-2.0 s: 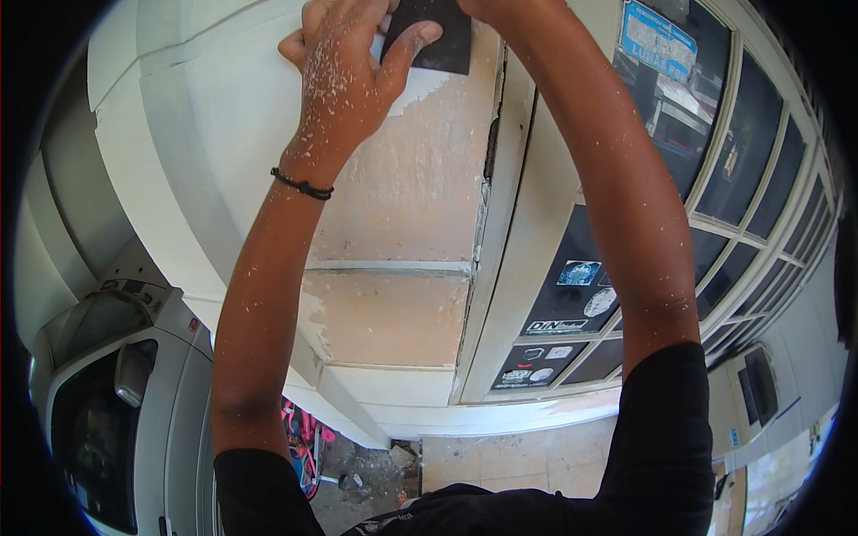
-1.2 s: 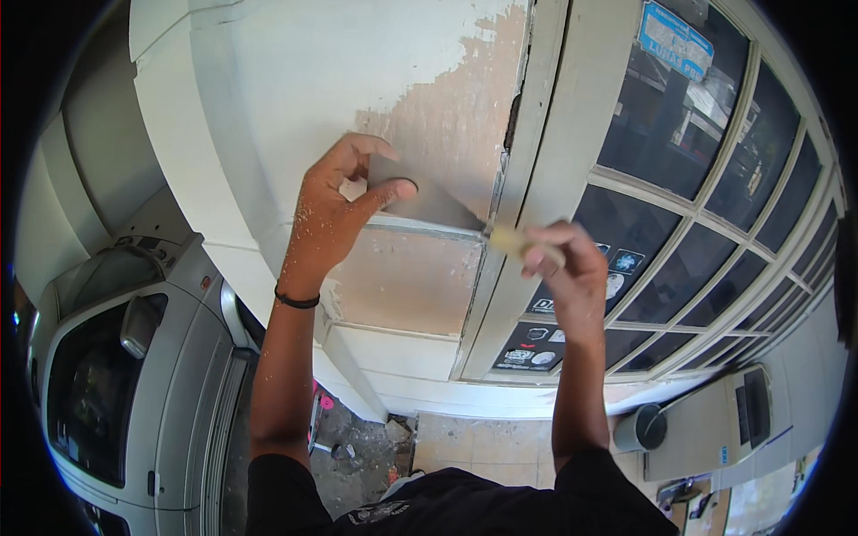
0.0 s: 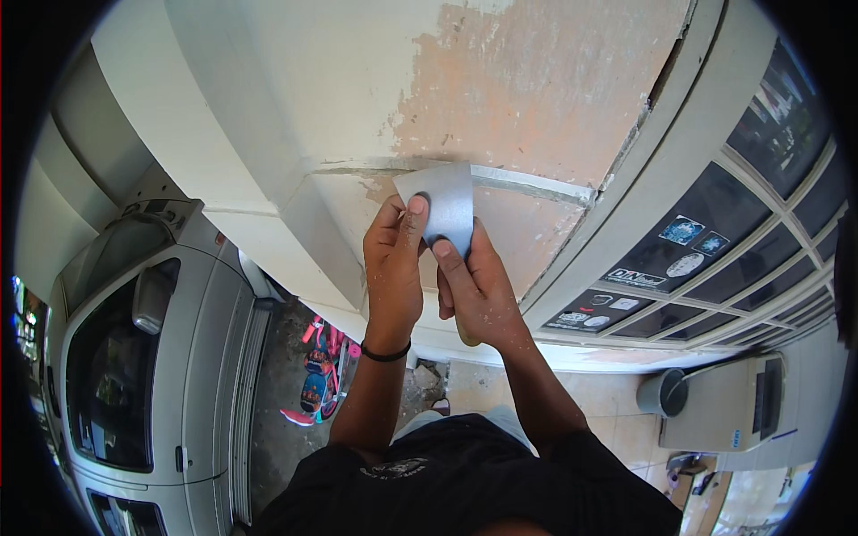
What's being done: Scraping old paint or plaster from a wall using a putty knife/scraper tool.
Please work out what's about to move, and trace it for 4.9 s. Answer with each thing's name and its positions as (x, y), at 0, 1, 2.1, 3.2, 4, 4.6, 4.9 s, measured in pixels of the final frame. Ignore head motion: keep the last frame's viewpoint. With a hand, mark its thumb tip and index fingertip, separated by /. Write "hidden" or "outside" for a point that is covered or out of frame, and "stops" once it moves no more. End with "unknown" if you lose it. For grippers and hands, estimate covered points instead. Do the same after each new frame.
metal putty knife with wooden handle: (446, 222) (441, 200) (420, 193) (423, 191) (427, 177) (436, 182) (415, 161)
left hand: (417, 198)/(429, 199) (408, 173)/(432, 189) (382, 168)/(412, 175) (395, 163)/(421, 180) (401, 151)/(427, 166) (408, 151)/(435, 167) (397, 139)/(424, 155)
right hand: (446, 241)/(439, 240) (435, 226)/(445, 215) (416, 225)/(432, 202) (422, 218)/(436, 197) (414, 215)/(431, 200) (426, 215)/(446, 196) (420, 201)/(439, 183)

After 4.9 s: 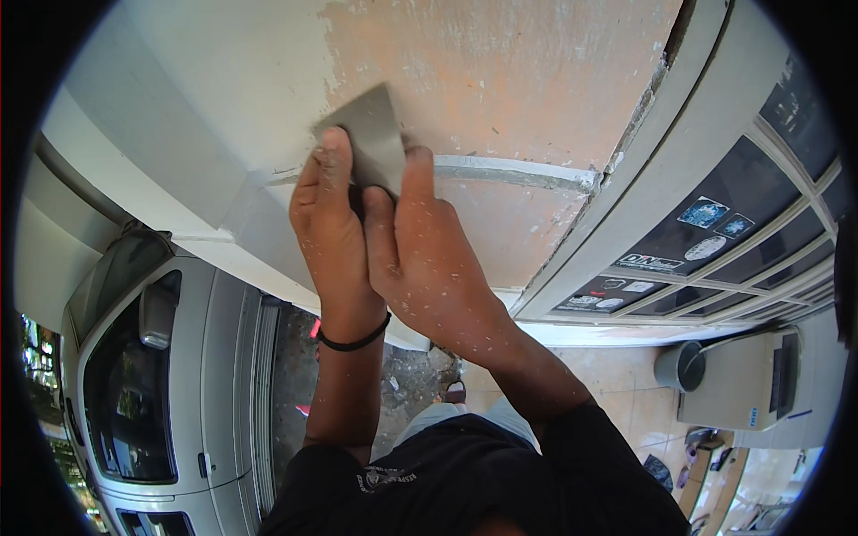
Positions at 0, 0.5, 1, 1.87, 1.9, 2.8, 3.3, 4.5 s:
metal putty knife with wooden handle: (373, 157) (397, 186) (384, 167) (378, 237) (388, 240) (390, 240) (404, 257) (338, 232)
left hand: (343, 136)/(382, 148) (352, 153)/(389, 167) (339, 140)/(377, 142) (350, 223)/(379, 225) (355, 225)/(383, 228) (354, 230)/(387, 230) (358, 237)/(393, 237) (333, 233)/(368, 239)
right hand: (384, 205)/(409, 176) (389, 223)/(410, 194) (379, 207)/(404, 182) (383, 273)/(401, 252) (384, 276)/(403, 253) (389, 274)/(405, 257) (395, 288)/(412, 270) (372, 276)/(377, 248)

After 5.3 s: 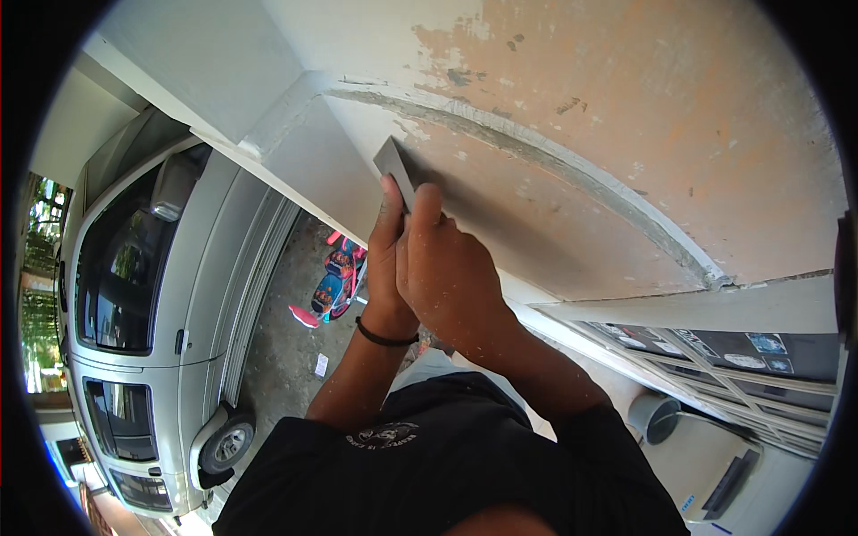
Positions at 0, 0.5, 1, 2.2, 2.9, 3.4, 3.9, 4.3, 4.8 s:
metal putty knife with wooden handle: (401, 177) (392, 169) (410, 171) (417, 199) (413, 194) (407, 188) (402, 216) (417, 227) (415, 223)
left hand: (412, 200)/(444, 200) (399, 184)/(437, 203) (402, 175)/(444, 202) (401, 189)/(432, 209) (398, 180)/(424, 202) (394, 172)/(425, 194) (372, 178)/(413, 195) (414, 234)/(392, 201) (429, 255)/(395, 202)
right hand: (415, 248)/(439, 220) (403, 241)/(427, 223) (423, 238)/(444, 218) (416, 252)/(436, 233) (413, 251)/(432, 231) (416, 241)/(431, 220) (398, 246)/(409, 217) (418, 254)/(417, 227) (383, 270)/(389, 240)

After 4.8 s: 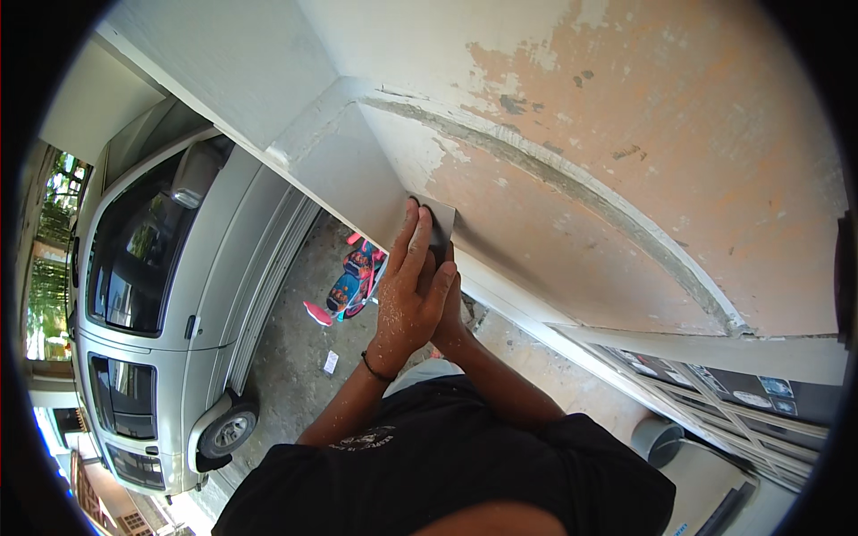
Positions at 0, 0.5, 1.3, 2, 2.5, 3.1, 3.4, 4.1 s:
left hand: (454, 268)/(423, 211) (447, 258)/(429, 213) (455, 257)/(429, 207) (446, 263)/(431, 210) (408, 262)/(425, 250) (416, 260)/(427, 252) (429, 263)/(437, 284) (444, 269)/(448, 280)
right hand: (404, 278)/(412, 247) (408, 242)/(424, 219) (427, 258)/(435, 235) (423, 254)/(431, 220) (424, 244)/(424, 242) (424, 249)/(438, 238) (501, 280)/(513, 258) (433, 251)/(439, 257)

